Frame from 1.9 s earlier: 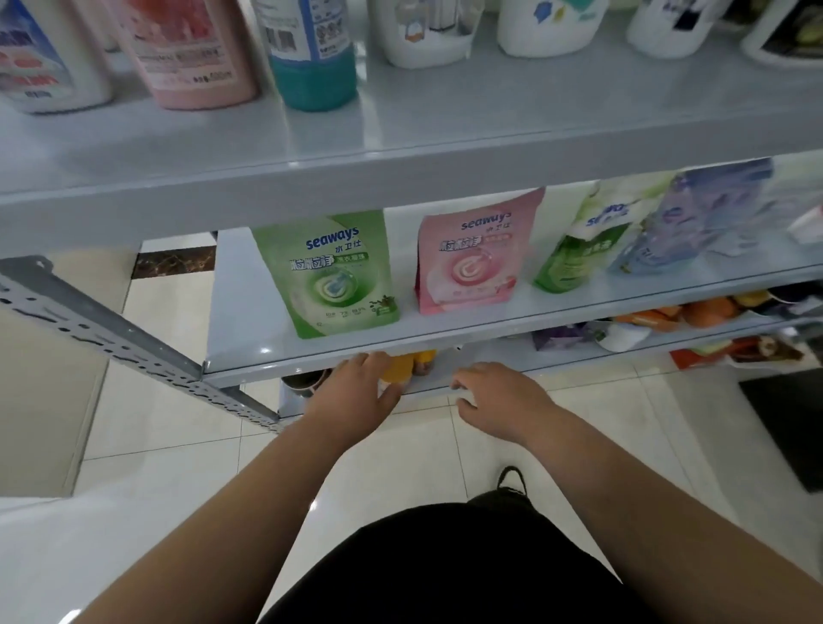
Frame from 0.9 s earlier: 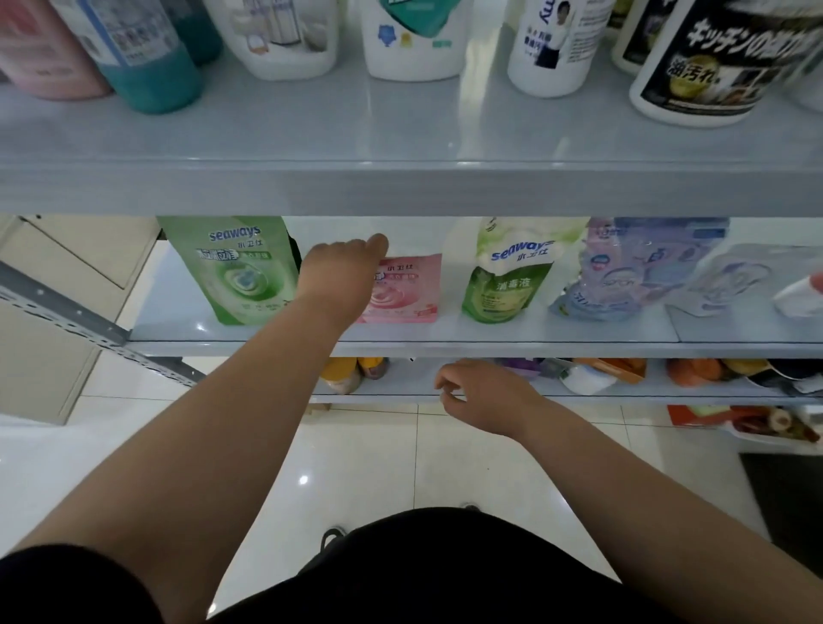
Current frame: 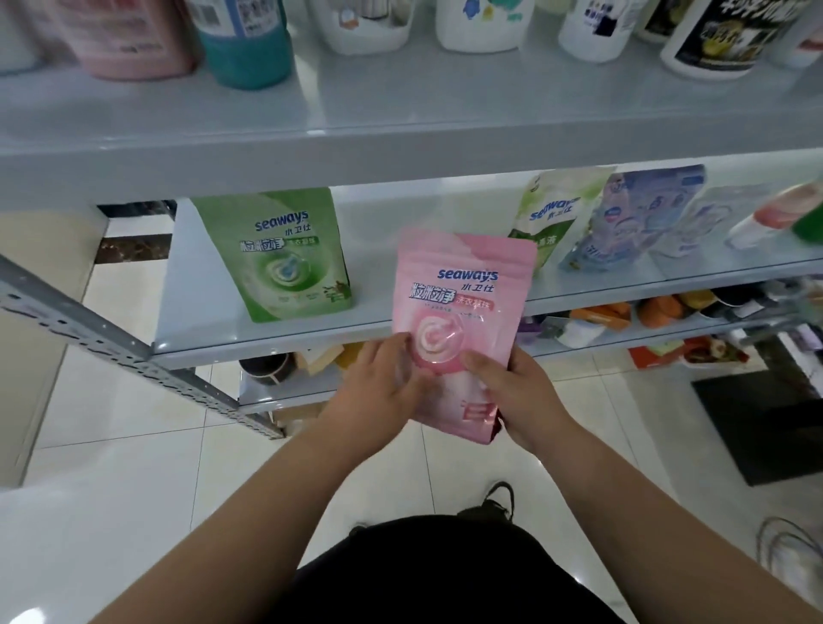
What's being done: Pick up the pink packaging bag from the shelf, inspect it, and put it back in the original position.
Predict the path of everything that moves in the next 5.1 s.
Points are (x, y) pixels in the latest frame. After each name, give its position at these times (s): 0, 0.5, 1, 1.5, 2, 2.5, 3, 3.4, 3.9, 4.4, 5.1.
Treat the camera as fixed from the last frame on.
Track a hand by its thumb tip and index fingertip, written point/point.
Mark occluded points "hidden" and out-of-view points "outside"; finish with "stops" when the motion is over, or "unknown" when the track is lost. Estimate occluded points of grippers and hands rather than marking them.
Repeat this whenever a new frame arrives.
pink Seaways pouch: (453, 328) (457, 318) (489, 295) (477, 318) (465, 314) (460, 335) (425, 346) (429, 311) (423, 255) (412, 252) (408, 247)
left hand: (426, 367)/(411, 333) (446, 322)/(490, 327) (483, 354)/(451, 317) (438, 347)/(441, 341) (466, 368)/(493, 372) (441, 402)/(430, 373) (394, 413)/(362, 386) (381, 359)/(370, 340) (393, 301)/(398, 277) (393, 329)/(379, 297) (416, 360)/(408, 332)
right hand: (460, 354)/(459, 337) (494, 352)/(485, 326) (543, 328)/(533, 308) (512, 344)/(510, 327) (478, 372)/(461, 366) (482, 381)/(499, 341) (454, 388)/(466, 354) (445, 347)/(458, 327) (439, 278)/(452, 260) (445, 290)/(453, 264) (474, 354)/(469, 337)

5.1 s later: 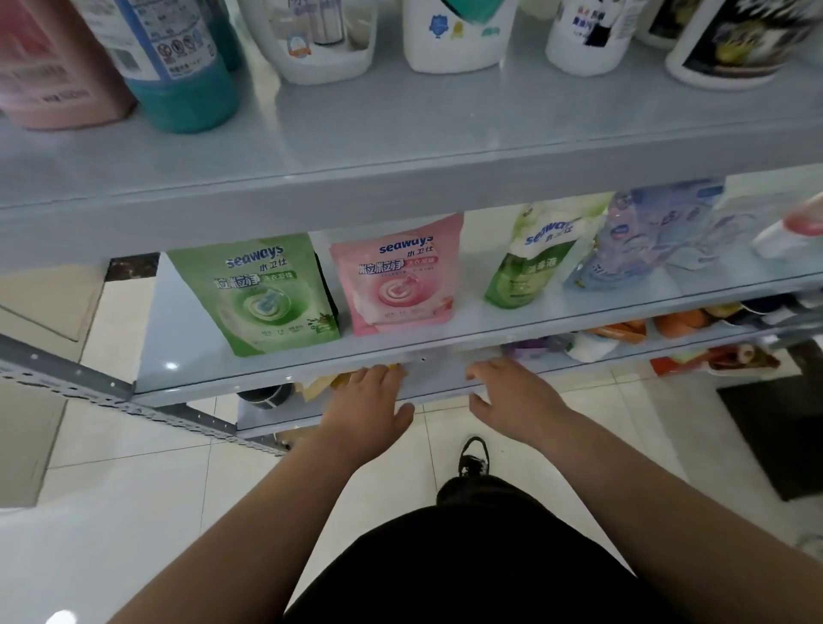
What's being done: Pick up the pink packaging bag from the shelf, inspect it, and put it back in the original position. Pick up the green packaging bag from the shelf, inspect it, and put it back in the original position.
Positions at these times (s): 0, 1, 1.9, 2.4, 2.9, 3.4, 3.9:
green and white Seaways antiseptic pouch: (540, 250) (550, 249) (644, 347) (625, 423) (676, 434) (730, 363) (716, 351)
left hand: (408, 400)/(401, 367) (529, 266)/(513, 250) (584, 362)/(572, 339) (605, 447)/(597, 417) (657, 440)/(660, 416) (752, 460)/(685, 406) (711, 449)/(640, 385)
right hand: (471, 392)/(466, 372) (621, 354)/(604, 341) (621, 385)/(602, 349) (641, 439)/(625, 432) (679, 405)/(620, 405) (719, 371)/(686, 351) (699, 365)/(701, 348)

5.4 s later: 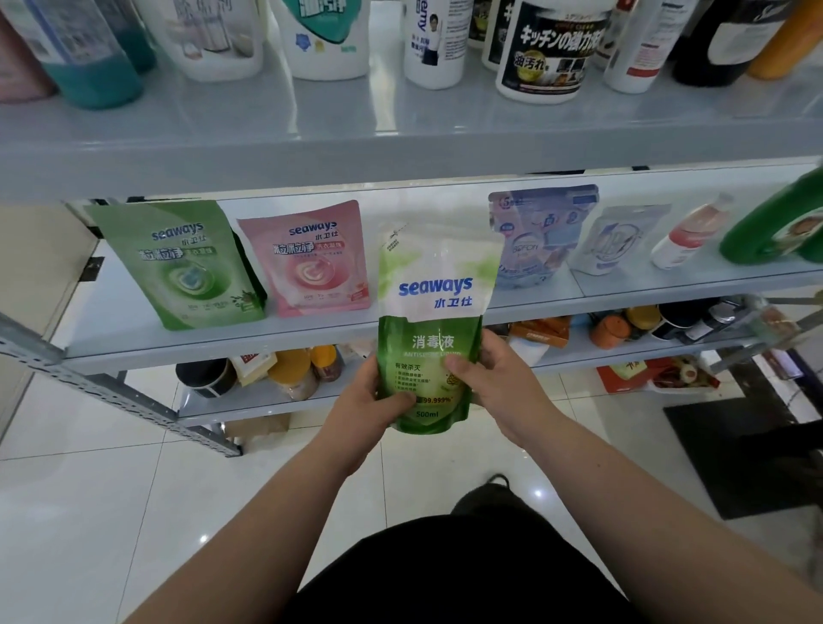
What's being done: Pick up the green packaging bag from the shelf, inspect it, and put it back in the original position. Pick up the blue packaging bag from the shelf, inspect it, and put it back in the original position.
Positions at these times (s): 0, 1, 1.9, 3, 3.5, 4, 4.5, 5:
green and white Seaways antiseptic pouch: (433, 328) (426, 248) (424, 241) stops
blue-lilac Bofon pouch: (538, 234) (538, 234) (538, 234) (543, 241) (583, 286) (572, 302) (578, 311) (601, 286)
left hand: (413, 399)/(411, 354) (404, 352)/(397, 309) (411, 387)/(414, 354) (519, 261)/(519, 251) (546, 279)/(539, 278) (550, 305)/(527, 295) (540, 304)/(593, 329) (583, 320)/(564, 309)
right hand: (441, 356)/(445, 333) (436, 264)/(439, 251) (471, 362)/(466, 345) (595, 322)/(584, 318) (602, 303)/(572, 297) (577, 318)/(559, 310) (599, 343)/(578, 336) (618, 302)/(608, 296)

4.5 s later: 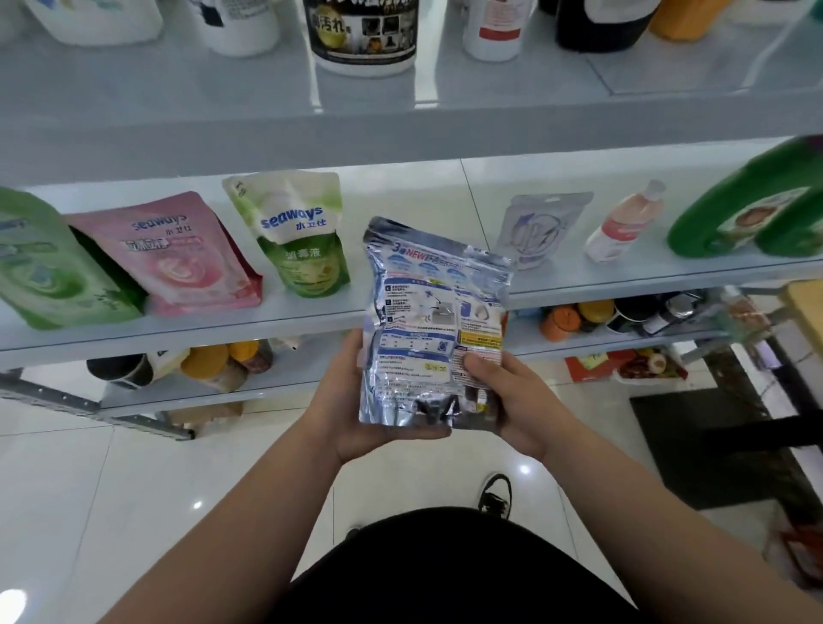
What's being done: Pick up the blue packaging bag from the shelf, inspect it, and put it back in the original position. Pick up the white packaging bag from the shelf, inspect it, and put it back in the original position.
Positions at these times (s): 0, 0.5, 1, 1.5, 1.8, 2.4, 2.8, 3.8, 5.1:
blue-lilac Bofon pouch: (432, 324) (482, 289) (464, 284) (425, 316) (399, 326) (426, 282) (424, 234) (420, 227) (420, 227)
left hand: (385, 317)/(451, 345) (454, 331)/(443, 315) (428, 294)/(442, 307) (392, 320)/(437, 333) (373, 355)/(378, 339) (396, 339)/(397, 306) (392, 278)/(388, 268) (408, 316)/(393, 293) (541, 223)/(536, 232)
right hand: (458, 360)/(452, 348) (497, 310)/(496, 300) (468, 326)/(463, 304) (443, 360)/(444, 327) (427, 365)/(440, 329) (472, 314)/(466, 308) (458, 259)/(456, 250) (458, 314)/(455, 301) (613, 296)/(595, 289)

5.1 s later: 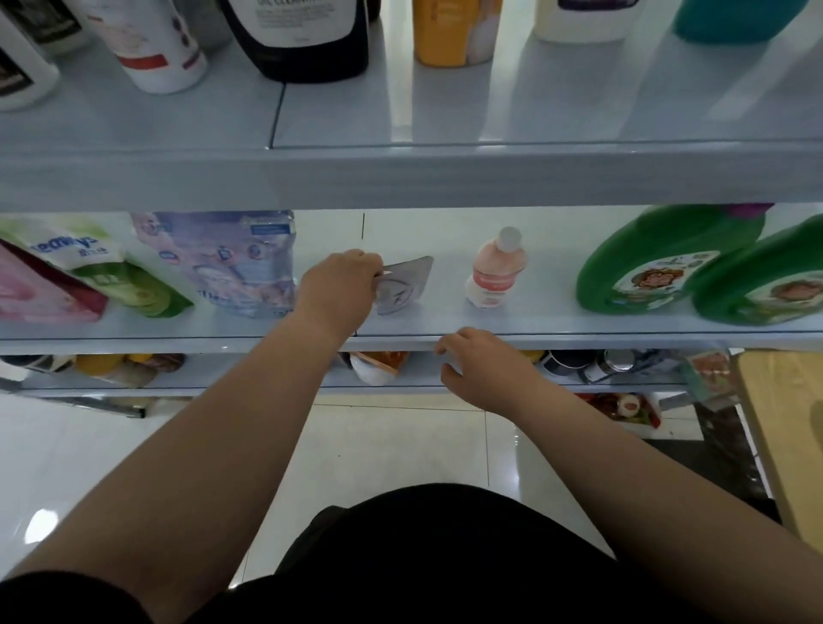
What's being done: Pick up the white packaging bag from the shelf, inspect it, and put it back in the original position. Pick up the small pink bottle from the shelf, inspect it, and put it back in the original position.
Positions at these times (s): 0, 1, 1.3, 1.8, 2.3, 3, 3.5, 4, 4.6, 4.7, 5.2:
small white pouch: (396, 286) (306, 363) (343, 400) (403, 350) (415, 372) (338, 378) (381, 299) (380, 276) stops
left hand: (367, 270)/(367, 279) (308, 406)/(316, 372) (309, 392)/(331, 397) (384, 385)/(393, 362) (377, 361)/(421, 378) (295, 385)/(308, 382) (342, 309)/(337, 291) (347, 306)/(339, 269) (368, 389)/(370, 352) (383, 401)/(385, 362) (481, 319)/(461, 260)
right hand: (446, 364)/(438, 350) (338, 425)/(331, 386) (356, 408)/(359, 400) (427, 376)/(412, 362) (405, 387)/(436, 360) (379, 388)/(355, 380) (422, 306)/(413, 318) (411, 279)/(409, 283) (427, 396)/(430, 369) (442, 413)/(443, 387) (527, 398)/(521, 377)

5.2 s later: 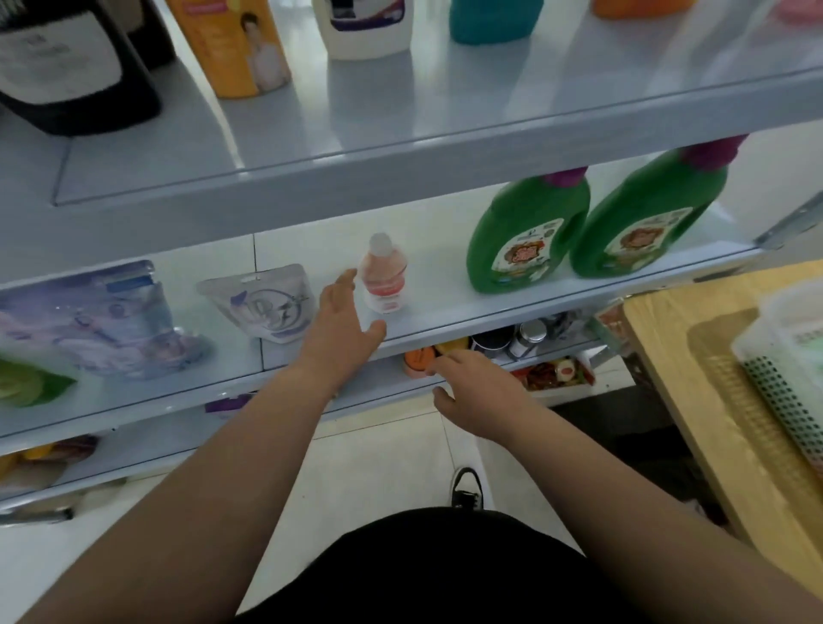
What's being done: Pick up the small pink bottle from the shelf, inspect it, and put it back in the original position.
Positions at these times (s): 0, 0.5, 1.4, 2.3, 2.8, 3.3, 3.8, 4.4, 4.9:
small pink and white bottle: (383, 275) (387, 278) (441, 362) (469, 346) (490, 354) (465, 342) (439, 353) (418, 346) (413, 347)
left hand: (379, 323)/(348, 271) (410, 279)/(368, 265) (412, 380)/(406, 365) (452, 373)/(449, 354) (466, 353)/(504, 363) (442, 357)/(452, 354) (423, 367)/(457, 368) (433, 380)/(401, 352) (410, 371)/(398, 347)
right hand: (437, 387)/(430, 369) (485, 345)/(475, 339) (444, 368)/(433, 348) (487, 325)/(455, 313) (491, 307)/(468, 343) (498, 294)/(479, 284) (466, 308)/(453, 289) (422, 287)/(441, 309) (432, 263)/(446, 292)

